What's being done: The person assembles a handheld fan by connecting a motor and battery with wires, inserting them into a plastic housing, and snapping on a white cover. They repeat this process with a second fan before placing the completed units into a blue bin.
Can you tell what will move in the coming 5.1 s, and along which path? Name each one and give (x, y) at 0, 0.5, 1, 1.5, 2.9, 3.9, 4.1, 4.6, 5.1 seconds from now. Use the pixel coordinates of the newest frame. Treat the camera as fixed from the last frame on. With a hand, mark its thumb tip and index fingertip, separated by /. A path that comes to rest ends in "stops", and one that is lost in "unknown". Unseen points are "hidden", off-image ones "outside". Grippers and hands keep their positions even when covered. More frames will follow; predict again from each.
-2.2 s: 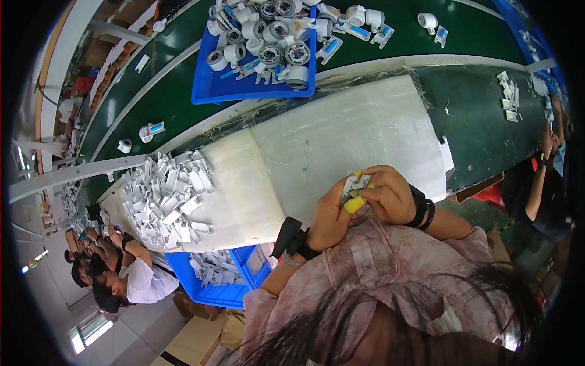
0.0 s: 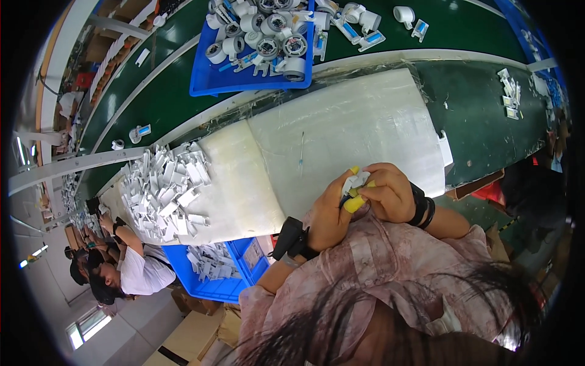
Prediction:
white handheld fan assembly with blue battery: (355, 184) (344, 177) (204, 132) (151, 99) stops
white handheld fan assembly with blue battery: (321, 34) (321, 34) (321, 34) (327, 34) (386, 130) (487, 86) stops
white handheld fan assembly with blue battery: (370, 31) (370, 31) (370, 31) (370, 31) (370, 31) (344, 16) (334, 22) (378, 32) (376, 96)
blue bin of fan assemblies: (255, 40) (255, 40) (255, 40) (255, 40) (255, 40) (260, 31) stops
left hand: (357, 198)/(349, 171) (344, 189)/(344, 173) (199, 138)/(204, 136) (205, 116)/(198, 106) (363, 163)/(363, 143) (305, 95)/(304, 87) (315, 94)/(315, 88) (315, 101)/(313, 93) (361, 134)/(354, 102)
right hand: (365, 191)/(363, 193) (353, 189)/(354, 187) (341, 67)/(336, 58) (339, 48)/(342, 44) (387, 120)/(382, 123) (333, 55)/(326, 37) (334, 49)/(332, 42) (377, 59)/(385, 62) (380, 121)/(375, 129)

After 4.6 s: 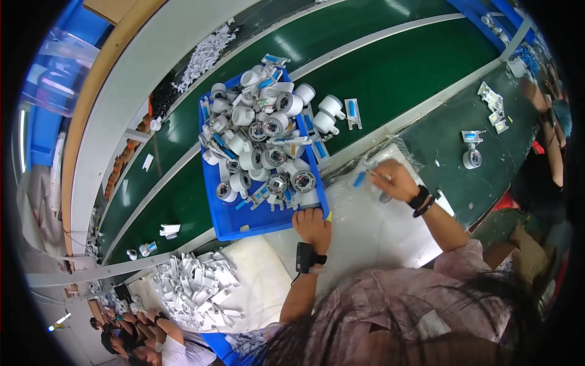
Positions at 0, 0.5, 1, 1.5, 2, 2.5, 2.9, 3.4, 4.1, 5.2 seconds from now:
white handheld fan assembly with blue battery: (371, 181) (373, 263) (352, 294) (356, 307) (360, 309) (363, 313) (363, 313) (361, 310) (206, 246) (189, 275)
white handheld fan assembly with blue battery: (321, 134) (321, 134) (321, 134) (321, 134) (321, 134) (321, 134) (321, 134) (321, 134) (321, 134) (355, 263)
left hand: (323, 219)/(321, 214) (365, 250)/(357, 225) (353, 264)/(345, 251) (353, 264)/(355, 249) (358, 274)/(363, 259) (360, 275)/(365, 262) (366, 275)/(365, 256) (361, 268)/(364, 259) (204, 245)/(196, 237) (358, 275)/(359, 258)
right hand: (371, 180)/(379, 179) (378, 250)/(375, 253) (372, 254)/(374, 250) (374, 260)/(374, 261) (373, 266)/(372, 265) (372, 266)/(372, 265) (371, 267)/(372, 266) (369, 267)/(369, 265) (355, 153)/(344, 148) (381, 276)/(371, 271)

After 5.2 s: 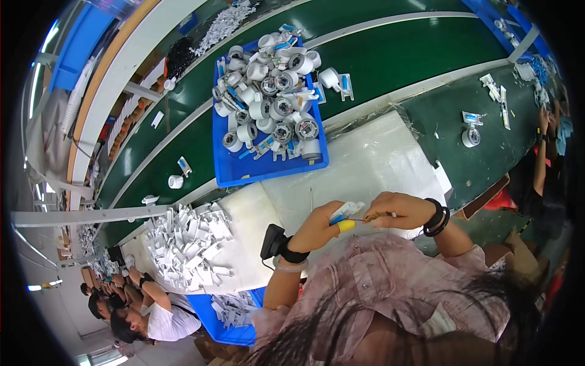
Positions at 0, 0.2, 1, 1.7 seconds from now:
white handheld fan assembly with blue battery: (348, 213) (361, 232) (347, 207) (354, 210)
left hand: (351, 226)/(353, 210) (357, 238)/(360, 220) (346, 220)/(350, 205) (352, 224)/(356, 208)
right hand: (375, 226)/(365, 221) (380, 239)/(367, 236) (363, 216)/(362, 210) (363, 218)/(363, 213)

